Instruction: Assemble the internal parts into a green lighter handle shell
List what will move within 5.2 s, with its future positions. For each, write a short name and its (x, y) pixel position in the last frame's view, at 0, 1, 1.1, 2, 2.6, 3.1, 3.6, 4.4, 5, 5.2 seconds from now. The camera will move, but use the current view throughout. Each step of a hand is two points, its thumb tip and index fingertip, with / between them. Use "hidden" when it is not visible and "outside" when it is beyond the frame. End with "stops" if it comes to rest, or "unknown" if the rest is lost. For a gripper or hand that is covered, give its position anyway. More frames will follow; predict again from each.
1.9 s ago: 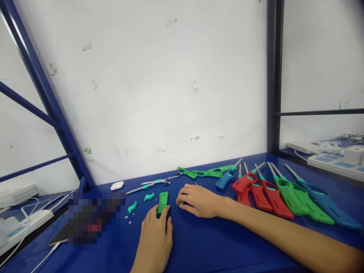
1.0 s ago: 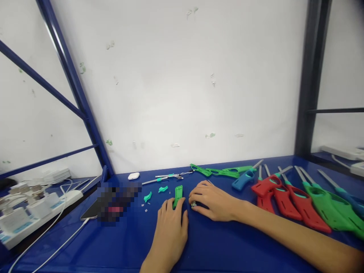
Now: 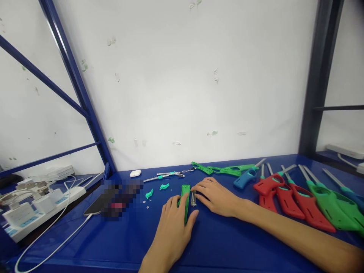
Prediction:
teal plastic trigger: (149, 194) (152, 191) (151, 192) (157, 194) (161, 195) stops
left hand: (193, 210)/(189, 194) (157, 198)/(154, 190) (157, 198)/(155, 191) unknown
right hand: (195, 198)/(192, 192) (201, 180)/(204, 178) (202, 179)/(205, 176) (204, 195)/(205, 189) (209, 181)/(208, 174) (215, 173)/(210, 159) (210, 180)/(211, 176) (207, 190)/(210, 186) (200, 181)/(198, 175) (181, 180)/(178, 174)

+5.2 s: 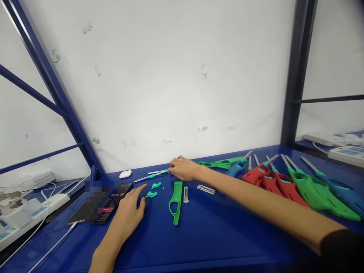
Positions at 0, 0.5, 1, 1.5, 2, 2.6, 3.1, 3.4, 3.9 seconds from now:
green handle shell half: (176, 200) (176, 200) (176, 200) (176, 200) (176, 200) (176, 200) (176, 204) (173, 207) (162, 193)
metal nozzle with teal collar and wires: (152, 176) (153, 175) (162, 166) (154, 193) (143, 191) (130, 190) (123, 193) (124, 192) (128, 192)
left hand: (149, 197)/(146, 186) (149, 195)/(146, 186) (140, 186)/(139, 180) (158, 194)/(161, 185) (147, 194)/(147, 180) (136, 191)/(139, 180) (132, 192)/(133, 182) (133, 192)/(133, 182) (137, 192)/(137, 183)
right hand: (173, 178)/(170, 172) (158, 175)/(156, 169) (170, 166)/(171, 163) (166, 173)/(167, 170) (188, 169)/(188, 165) (153, 195)/(154, 187) (175, 185)/(177, 180) (178, 191)/(181, 186) (189, 168)/(188, 161)

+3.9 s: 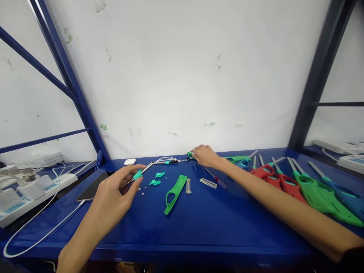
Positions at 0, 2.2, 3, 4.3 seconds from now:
green handle shell half: (194, 156) (178, 202) (178, 224) (163, 230)
metal nozzle with teal collar and wires: (138, 175) hidden (145, 229) (153, 239)
right hand: (193, 161)/(192, 155) (184, 208)/(178, 196) (180, 228)/(172, 207) (180, 232)/(173, 229)

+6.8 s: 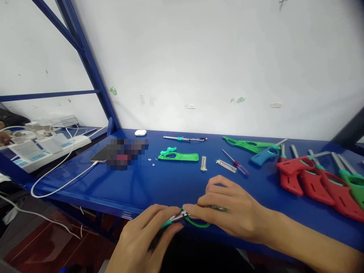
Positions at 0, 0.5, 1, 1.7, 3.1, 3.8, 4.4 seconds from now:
green handle shell half: (199, 218) (199, 217) (199, 217) (199, 216) (201, 204) (203, 193) (206, 190)
metal nozzle with teal collar and wires: (168, 223) (174, 218) (174, 215) (175, 215) (179, 202) (176, 188) (172, 186)
left hand: (177, 223)/(183, 215) (174, 220)/(183, 213) (170, 220)/(181, 214) (168, 219)/(184, 209) (179, 205)/(183, 206) (180, 189)/(183, 193) (178, 187)/(184, 187)
right hand: (204, 209)/(189, 210) (202, 207)/(188, 211) (200, 205)/(185, 212) (200, 201)/(183, 213) (200, 205)/(187, 196) (204, 190)/(197, 182) (210, 180)/(213, 182)

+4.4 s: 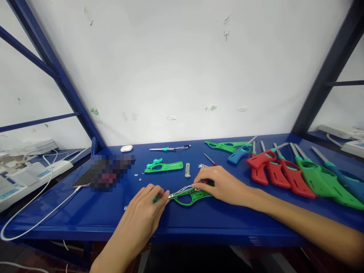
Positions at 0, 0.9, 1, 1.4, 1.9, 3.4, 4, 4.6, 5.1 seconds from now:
metal nozzle with teal collar and wires: (158, 199) (157, 200) (157, 199) (157, 199) (156, 199) (155, 199) (159, 199) (157, 200) (169, 196)
teal plastic trigger: (151, 165) (151, 165) (151, 165) (151, 165) (151, 165) (151, 164) (174, 178) (179, 195) (181, 194)
left hand: (163, 199)/(170, 197) (165, 198)/(170, 198) (165, 198)/(170, 198) (163, 198)/(171, 195) (164, 199)/(172, 194) (155, 162)/(154, 157) (177, 177)/(176, 175) (182, 178)/(179, 185) (175, 190)/(181, 194)
right hand: (192, 186)/(195, 187) (192, 190)/(197, 190) (192, 187)/(196, 189) (192, 189)/(200, 192) (193, 197)/(201, 194) (191, 192)/(198, 194) stops

